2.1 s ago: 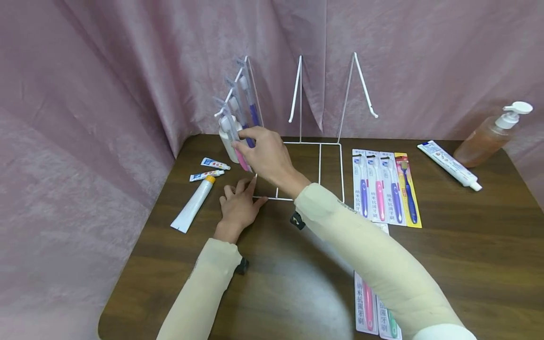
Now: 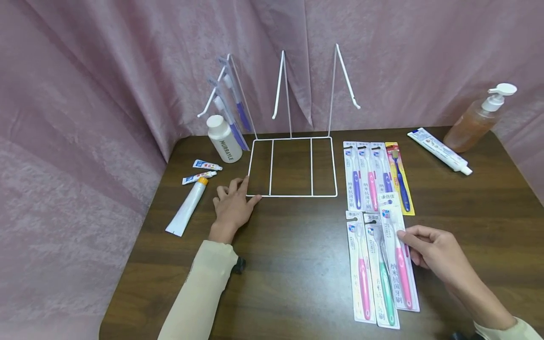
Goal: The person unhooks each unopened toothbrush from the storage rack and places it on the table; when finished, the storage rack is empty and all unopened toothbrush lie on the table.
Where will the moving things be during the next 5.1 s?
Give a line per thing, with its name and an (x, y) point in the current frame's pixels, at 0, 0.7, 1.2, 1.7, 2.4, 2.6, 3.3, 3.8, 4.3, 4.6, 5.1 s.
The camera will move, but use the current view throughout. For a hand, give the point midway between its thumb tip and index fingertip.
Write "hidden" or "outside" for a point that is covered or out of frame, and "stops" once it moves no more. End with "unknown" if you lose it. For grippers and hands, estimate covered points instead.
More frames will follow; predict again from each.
pink toothbrush in blister pack: (399, 251) (404, 271) (404, 273) (404, 273) (404, 280) stops
purple toothbrush in blister pack: (229, 116) (229, 116) (229, 116) (229, 116) (229, 116) (229, 116) (229, 116) (225, 109) (233, 119) (249, 145) (293, 179)
right hand: (392, 237) (398, 252) (401, 254) (402, 255) (382, 219) (340, 187) (238, 126) (226, 117) (232, 125) (248, 145) (293, 176)

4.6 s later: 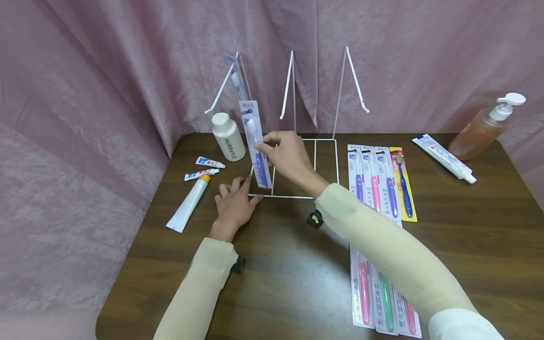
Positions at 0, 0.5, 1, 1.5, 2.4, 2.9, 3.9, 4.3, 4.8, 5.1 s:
purple toothbrush in blister pack: (256, 144) (297, 180) (374, 207) (422, 243) (431, 273) (432, 275) (435, 279) (439, 298) (439, 298) hidden
right hand: (253, 145) (296, 177) (370, 196) (415, 230) (419, 254) (420, 256) (423, 256) (396, 218) (303, 147) (268, 116)

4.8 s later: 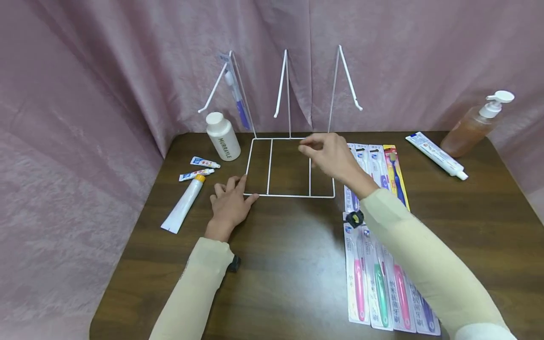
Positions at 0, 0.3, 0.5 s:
right hand: (297, 146) (262, 115) (248, 102)

